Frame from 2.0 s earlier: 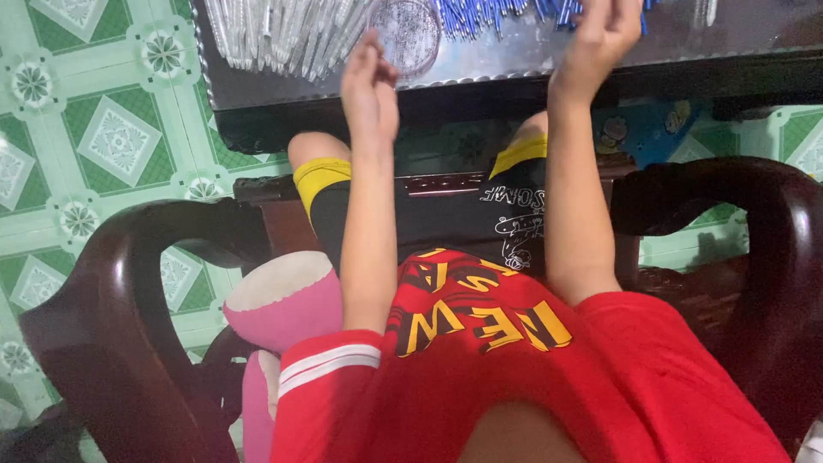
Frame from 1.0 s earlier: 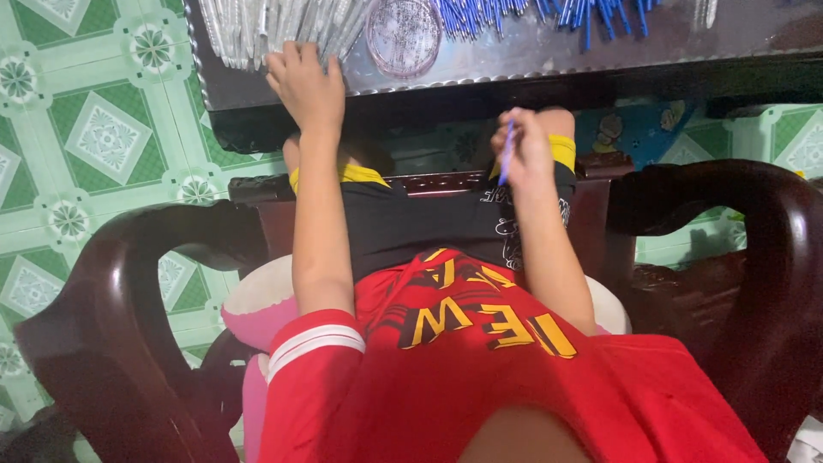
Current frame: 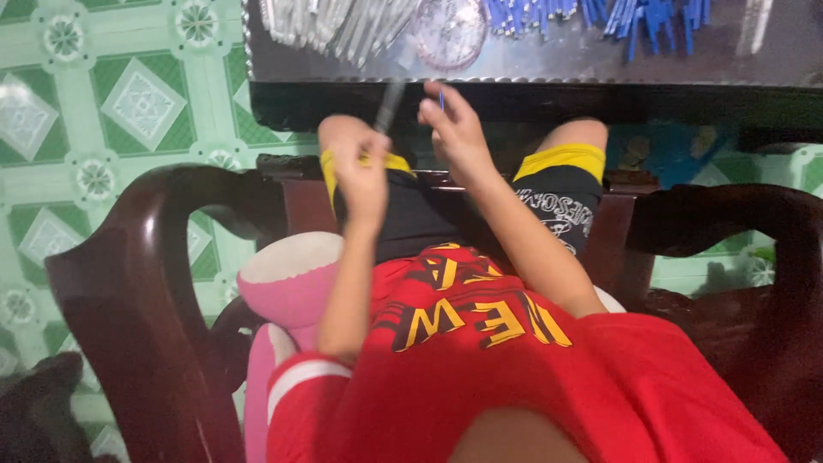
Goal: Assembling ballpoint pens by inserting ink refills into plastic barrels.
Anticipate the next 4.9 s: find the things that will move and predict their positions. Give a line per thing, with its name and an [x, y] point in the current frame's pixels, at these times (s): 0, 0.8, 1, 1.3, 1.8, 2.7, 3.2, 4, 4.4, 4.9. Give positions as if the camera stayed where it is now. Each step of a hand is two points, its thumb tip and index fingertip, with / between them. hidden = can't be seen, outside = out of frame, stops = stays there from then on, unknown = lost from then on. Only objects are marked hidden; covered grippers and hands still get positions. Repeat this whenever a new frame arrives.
blue ink refill: [441, 99] hidden hidden hidden [513, 202] [545, 147] [633, 83] outside outside outside
clear pen barrel with white clip: [386, 113] [469, 174] [468, 176] [471, 203] [460, 228] [491, 183] [546, 106] [541, 29] [526, 38] [533, 22]
left hand: [382, 141]/[375, 146] [448, 159]/[462, 162] [451, 163]/[465, 163] [474, 174]/[474, 172] [477, 182]/[484, 173] [495, 187]/[496, 166] [551, 108]/[561, 80] [559, 29]/outside [542, 36]/[545, 4] [554, 18]/outside
right hand: [422, 102]/[424, 85] [464, 187]/[457, 175] [463, 188]/[454, 177] [450, 211]/[453, 213] [516, 212]/[513, 194] [518, 160]/[512, 170] [604, 82]/[586, 92] outside outside outside

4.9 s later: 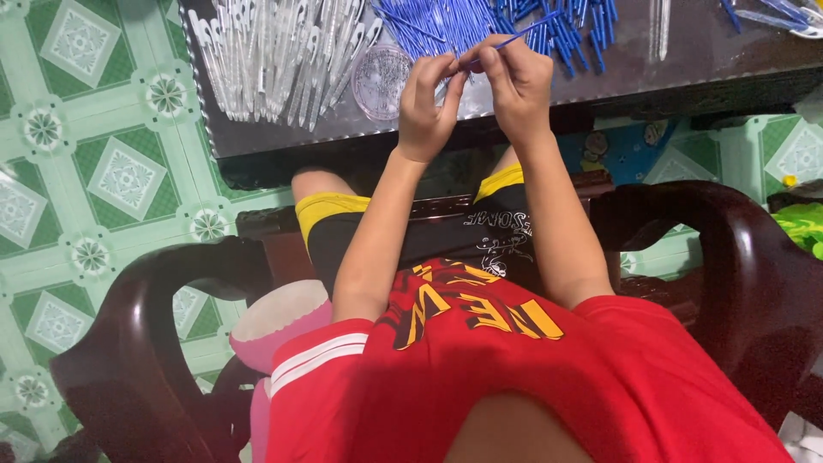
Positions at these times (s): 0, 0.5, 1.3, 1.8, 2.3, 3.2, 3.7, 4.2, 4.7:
blue ink refill: [507, 41] [507, 38] [485, 33] [464, 34] [478, 50] [484, 45] [472, 44] [464, 56] hidden
clear pen barrel with white clip: [444, 85] [448, 84] [454, 79] [441, 85] [459, 80] [459, 75] [457, 73] [454, 82] [447, 88]
blue pen plunger: hidden hidden hidden hidden [551, 27] [507, 17] [488, 29] [472, 39] hidden
left hand: [462, 77]/[453, 56] [464, 75]/[460, 56] [465, 69]/[467, 50] [464, 69]/[460, 57] [478, 67]/[475, 57] [473, 65]/[473, 56] [470, 70]/[463, 52] [469, 78]/[463, 62] [458, 77]/[455, 59]
right hand: [484, 50]/[468, 55] [481, 48]/[469, 56] [475, 48]/[462, 36] [545, 75]/[552, 73] [543, 33]/[548, 24] [518, 12]/outside unknown

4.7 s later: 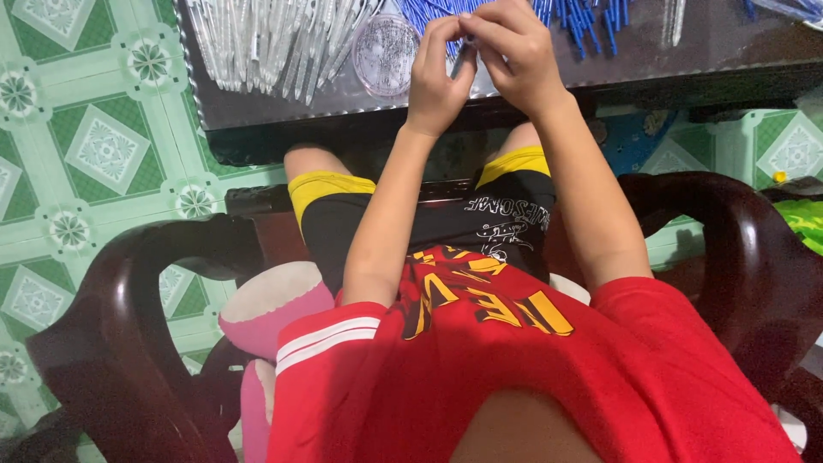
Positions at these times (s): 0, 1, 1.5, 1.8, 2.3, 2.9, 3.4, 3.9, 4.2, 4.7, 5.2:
clear pen barrel with white clip: hidden hidden hidden hidden hidden [319, 27] [345, 84] [377, 94] [403, 82] [422, 88] [426, 109]
blue pen plunger: hidden hidden hidden hidden [531, 34] [472, 35] [387, 58] [424, 27] [440, 33] [462, 54] [489, 39]
left hand: [468, 46]/[468, 26] outside unknown
right hand: [480, 31]/[461, 16] outside [527, 29]/[544, 17] [542, 17]/[547, 22] [537, 18]/[528, 7] [469, 49]/[476, 36] [383, 69]/[385, 59] [401, 34]/[396, 36] [419, 43]/[415, 46] [436, 61]/[432, 63] [473, 37]/[492, 44]

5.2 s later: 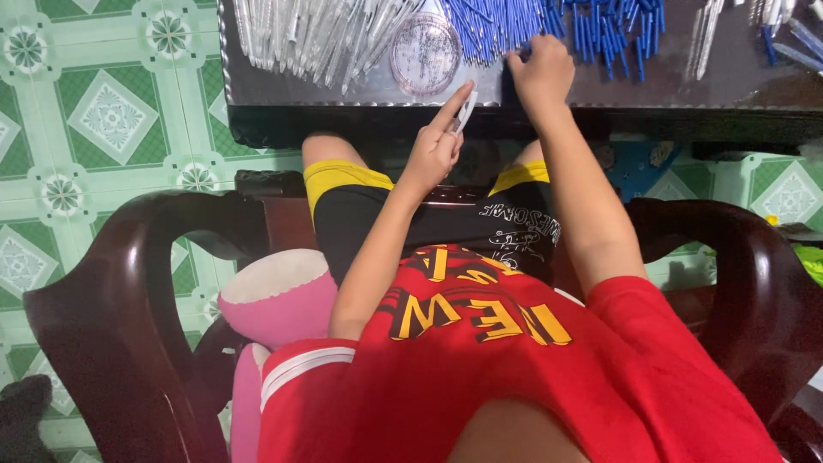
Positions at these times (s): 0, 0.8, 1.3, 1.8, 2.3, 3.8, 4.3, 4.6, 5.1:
clear pen barrel with white clip: [464, 112] [462, 99] [479, 113] [480, 118] [480, 123] [432, 156] [439, 156] [443, 153] [465, 155]
blue pen plunger: [525, 53] [529, 27] [560, 65] [539, 80] [558, 56] [564, 115] [569, 123] [575, 120] [574, 107]
blue ink refill: hidden hidden [540, 59] [528, 73] [521, 87] [497, 132] [502, 134] [507, 133] [512, 134]
left hand: [452, 133]/[471, 83] [470, 102]/[478, 91] [481, 114]/[492, 101] [483, 122]/[494, 106] [481, 123]/[496, 104] [429, 158]/[447, 146] [435, 157]/[455, 146] [439, 154]/[461, 143] [468, 154]/[482, 140]
right hand: [509, 49]/[527, 58] [517, 44]/[532, 43] [512, 75]/[511, 71] [494, 103]/[504, 98] [548, 85]/[525, 56] [558, 125]/[537, 108] [564, 133]/[545, 121] [569, 128]/[550, 116] [558, 125]/[539, 116]

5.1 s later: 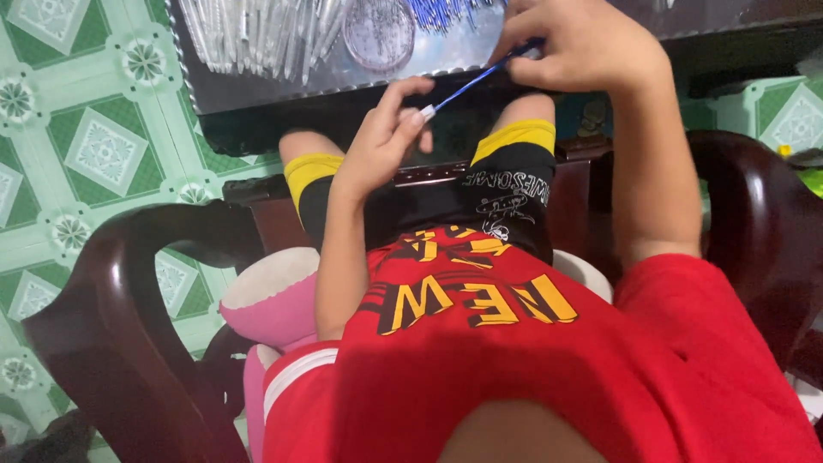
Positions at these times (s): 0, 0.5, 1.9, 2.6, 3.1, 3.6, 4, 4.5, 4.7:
clear pen barrel with white clip: [422, 117] [445, 141] [471, 163] [469, 153] hidden hidden hidden hidden hidden
blue pen plunger: [525, 49] [482, 84] [524, 102] [523, 98] hidden hidden hidden hidden hidden
blue ink refill: [465, 87] [434, 158] [448, 191] [445, 179] hidden hidden hidden hidden hidden
blue pen plunger: hidden hidden hidden hidden hidden hidden hidden outside [462, 7]
left hand: [423, 115]/[437, 99] [452, 111]/[460, 100] [447, 155]/[500, 121] [454, 145]/[500, 112] [391, 87]/[401, 89] [315, 68]/[311, 73] [325, 55]/[314, 46] [336, 48]/[329, 44] [340, 49]/[330, 40]
right hand: [512, 70]/[492, 65] [478, 71]/[421, 52] [532, 99]/[531, 98] [531, 85]/[541, 88] unknown

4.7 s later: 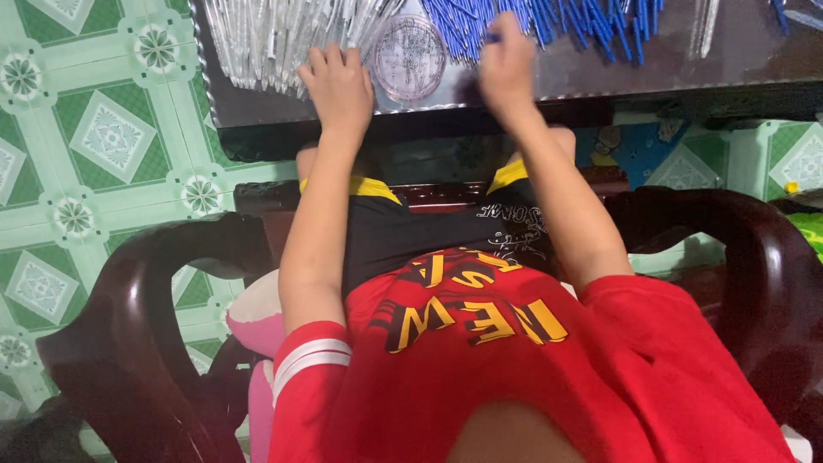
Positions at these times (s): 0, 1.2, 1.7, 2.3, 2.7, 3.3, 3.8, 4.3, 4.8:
clear pen barrel with white clip: hidden [384, 98] [378, 99] [370, 100] [368, 108] [398, 96] [412, 103] [421, 119] [427, 188]
blue pen plunger: [492, 37] [438, 12] [433, 20] [403, 55] [404, 50] [441, 51] [452, 65] [460, 80] [467, 127]
left hand: [362, 65]/[353, 56] [368, 119]/[377, 109] [373, 124]/[379, 122] [373, 140]/[377, 125] [368, 130]/[380, 127] [393, 126]/[401, 119] [407, 136]/[414, 124] [416, 144]/[424, 138] [439, 132]/[440, 116]
right hand: [498, 45]/[488, 43] [423, 11]/[425, 22] [426, 25]/[428, 19] [403, 60]/[396, 48] [405, 55]/[400, 42] [408, 55]/[410, 54] [420, 64]/[415, 67] [431, 80]/[430, 83] [442, 126]/[440, 123]

